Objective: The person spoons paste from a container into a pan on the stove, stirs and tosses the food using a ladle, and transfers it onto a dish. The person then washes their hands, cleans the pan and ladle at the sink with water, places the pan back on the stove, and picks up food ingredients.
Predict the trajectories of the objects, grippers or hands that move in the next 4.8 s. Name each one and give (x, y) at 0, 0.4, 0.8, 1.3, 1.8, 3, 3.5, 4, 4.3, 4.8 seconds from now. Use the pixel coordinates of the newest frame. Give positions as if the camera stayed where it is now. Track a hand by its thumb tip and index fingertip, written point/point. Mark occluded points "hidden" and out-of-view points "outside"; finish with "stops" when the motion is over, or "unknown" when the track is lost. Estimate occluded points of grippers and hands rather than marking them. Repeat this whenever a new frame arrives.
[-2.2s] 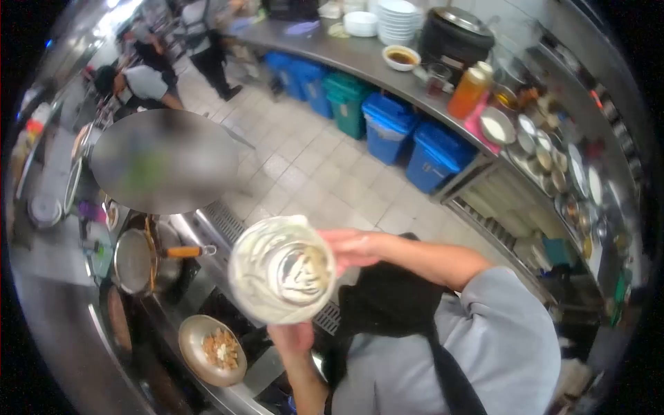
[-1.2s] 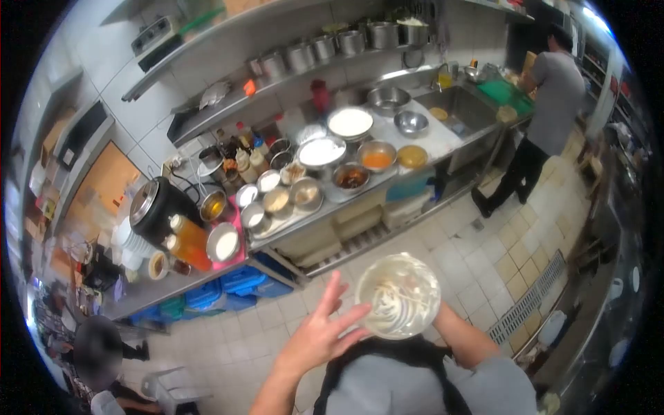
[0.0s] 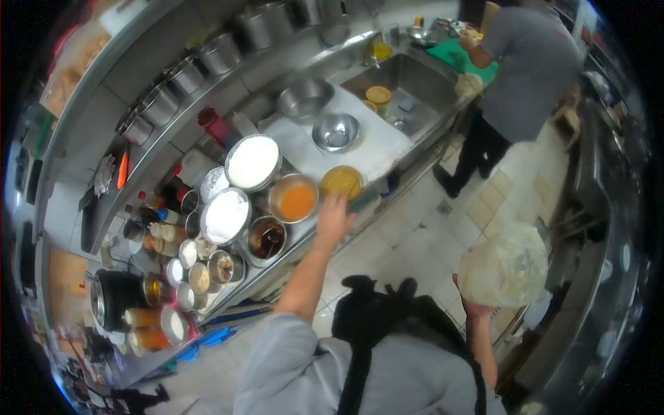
translucent plastic paste container: (504, 266) (500, 204) (473, 163) (440, 125) (421, 89) hidden hidden hidden hidden hidden
round yellow lid: (341, 184) (341, 184) (340, 170) (402, 85) (413, 65) hidden hidden hidden hidden hidden
left hand: (353, 215)/(345, 194) (348, 203)/(346, 186) (353, 190)/(352, 181) (379, 67)/(375, 61) (422, 78)/(401, 55) unknown
right hand: (510, 274)/(488, 249) (500, 207)/(477, 191) (477, 167)/(450, 158) (455, 124)/(432, 121) (430, 88)/(406, 90) unknown

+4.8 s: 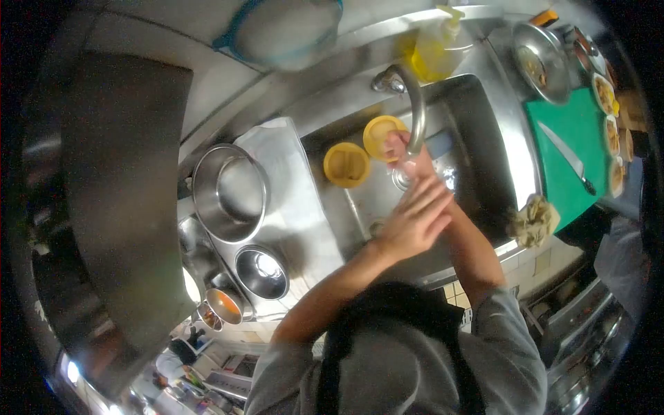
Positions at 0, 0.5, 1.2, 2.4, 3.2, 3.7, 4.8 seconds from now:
left hand: (445, 215)/(447, 189) (430, 163)/(432, 145) (382, 160)/(392, 149) (296, 361)/(294, 357) (347, 379)/(346, 377) (341, 402)/(341, 400) outside
right hand: (391, 136)/(388, 137) (386, 131)/(381, 129) (381, 129)/(375, 121) (361, 207)/(357, 198) (254, 357)/(252, 349) (253, 354)/(255, 347) (257, 381)/(255, 377)

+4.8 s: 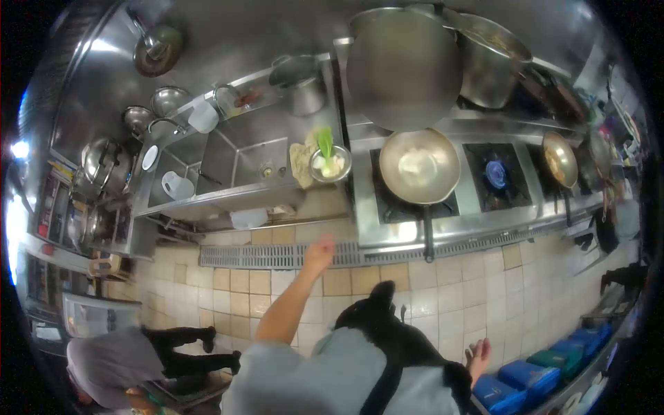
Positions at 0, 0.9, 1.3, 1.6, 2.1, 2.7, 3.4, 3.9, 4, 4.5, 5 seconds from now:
frying pan with black handle: (559, 160) (559, 160) (559, 160) (559, 160) (559, 160) (559, 160) (559, 160) (581, 164) (584, 166) (593, 155) (594, 161)
long steel ladle with wooden grip: hidden hidden hidden (266, 92) (267, 28) (600, 203) (605, 224) (600, 211) (600, 213) (605, 201) (604, 213)
browned food pieces with white paste: (554, 164) (554, 164) (554, 164) (554, 164) (554, 164) (554, 164) (554, 164) (554, 164) (560, 169) (560, 140) (565, 159)
left hand: (334, 246)/(333, 247) (249, 131)/(240, 118) (255, 100)/(245, 98) (255, 95)/(242, 95) (277, 116)/(271, 128) (574, 272)/(572, 272) (572, 208)/(567, 214) (577, 211)/(575, 209) (580, 214)/(578, 211) (589, 214)/(586, 210) (589, 218)/(586, 214)
right hand: (480, 344)/(486, 339) (508, 282)/(515, 272) (483, 286)/(486, 283) (483, 281)/(484, 278) (509, 254)/(509, 249) (590, 246)/(590, 224) (599, 248)/(600, 245) (606, 245)/(604, 239) (610, 242)/(608, 234) (616, 234)/(615, 223) (615, 243)/(613, 234)

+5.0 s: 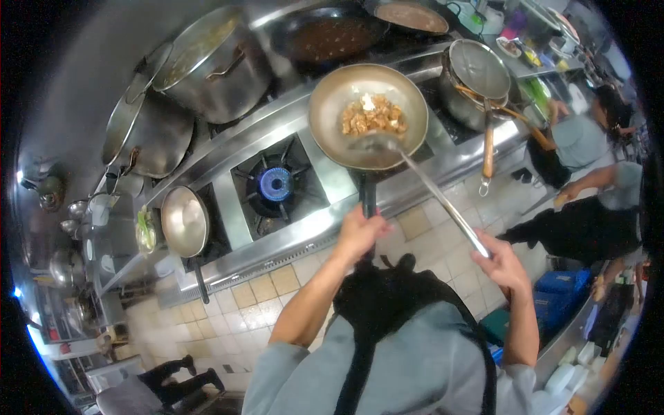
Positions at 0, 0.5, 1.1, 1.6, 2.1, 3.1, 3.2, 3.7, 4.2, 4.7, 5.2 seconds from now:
frying pan with black handle: (368, 117) (367, 112) (372, 115) (381, 127) (382, 131) (377, 122) (373, 115) (374, 112) (377, 124) (378, 121) (357, 116)
long steel ladle with wooden grip: (438, 197) (436, 196) (437, 177) (438, 177) (436, 183) (433, 212) (433, 204) (434, 186) (433, 181) (436, 182) (427, 167)
browned food pieces with white paste: (371, 116) (375, 118) (371, 101) (373, 97) (377, 109) (375, 122) (373, 115) (373, 110) (380, 101) (377, 94) (363, 90)
left hand: (384, 221)/(377, 215) (380, 216)/(375, 211) (383, 228)/(378, 221) (385, 236)/(382, 230) (383, 236)/(381, 231) (376, 222)/(370, 217) (373, 221)/(368, 216) (374, 219)/(371, 213) (372, 232)/(370, 228) (374, 230)/(371, 225) (366, 230)/(359, 227)
right hand: (476, 252)/(476, 230) (472, 256)/(472, 233) (469, 236)/(471, 212) (467, 238)/(471, 215) (463, 246)/(466, 223) (462, 266)/(464, 247) (460, 262)/(462, 240) (459, 247)/(463, 226) (457, 244)/(462, 222) (460, 239)/(463, 218) (458, 231)/(461, 208)

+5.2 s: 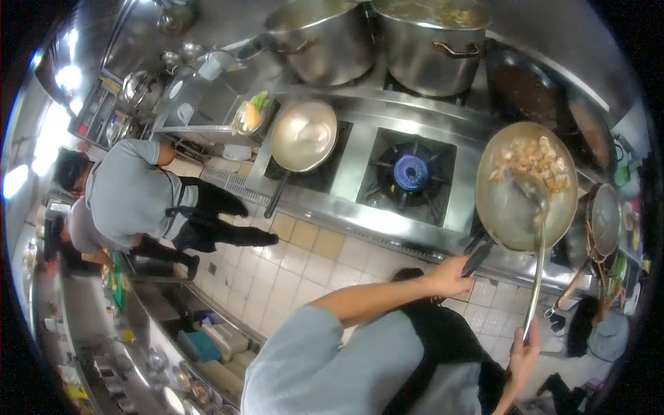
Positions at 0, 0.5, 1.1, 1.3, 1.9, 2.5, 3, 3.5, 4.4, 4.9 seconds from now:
frying pan with black handle: (526, 187) (539, 201) (592, 178) (615, 216) (609, 306) (613, 321) (611, 348) hidden hidden hidden
long steel ladle with wooden grip: (538, 270) (535, 285) (588, 245) (581, 301) (555, 374) (598, 316) (601, 345) hidden hidden outside
browned food pieces with white paste: (532, 164) (537, 174) (600, 175) (610, 214) (593, 303) (602, 316) (604, 339) (597, 372) hidden hidden
left hand: (474, 281)/(470, 274) (471, 286)/(472, 278) (506, 171)/(510, 165) (539, 181)/(540, 177) (568, 293)/(568, 290) (594, 289)/(592, 283) (597, 322)/(595, 317) (591, 360)/(590, 358) unknown
right hand: (519, 332)/(532, 318) (515, 344)/(531, 330) (543, 266)/(555, 265) (528, 296)/(540, 305) (528, 370)/(524, 379) (596, 311)/(590, 309) (597, 343)/(595, 338) (579, 398)/(580, 392) unknown

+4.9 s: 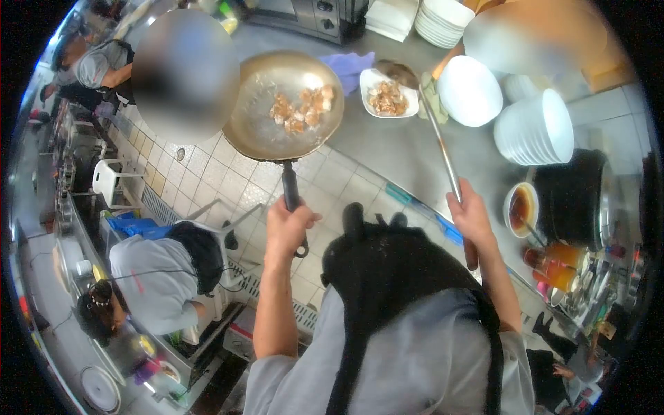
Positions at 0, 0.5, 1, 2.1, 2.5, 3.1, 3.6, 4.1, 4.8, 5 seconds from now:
frying pan with black handle: (283, 106) (287, 104) (285, 82) (292, 86) (290, 84) (295, 81) (297, 68) (303, 75) (292, 71) (299, 73)
long steel ladle with wooden grip: (444, 158) (399, 161) (359, 178) (438, 162) (447, 159) (432, 150) (393, 165) (365, 162) (435, 159) (437, 162)
browned food pieces with white paste: (302, 109) (309, 111) (294, 115) (391, 90) (387, 96) stops
left hand: (306, 210)/(304, 208) (309, 212)/(306, 209) (312, 188)/(302, 189) (307, 191)/(305, 187) (304, 189)/(303, 184) (298, 193)/(294, 190) (305, 174)/(300, 174) (306, 182)/(295, 182) (302, 178)/(296, 173) (300, 178)/(298, 174)
right hand: (452, 196)/(454, 185) (417, 199)/(420, 184) (383, 210)/(375, 215) (443, 194)/(437, 190) (451, 196)/(455, 191) (447, 195)/(450, 185) (402, 196)/(400, 198) (394, 194)/(378, 199) (439, 194)/(435, 192) (440, 202)/(437, 199)

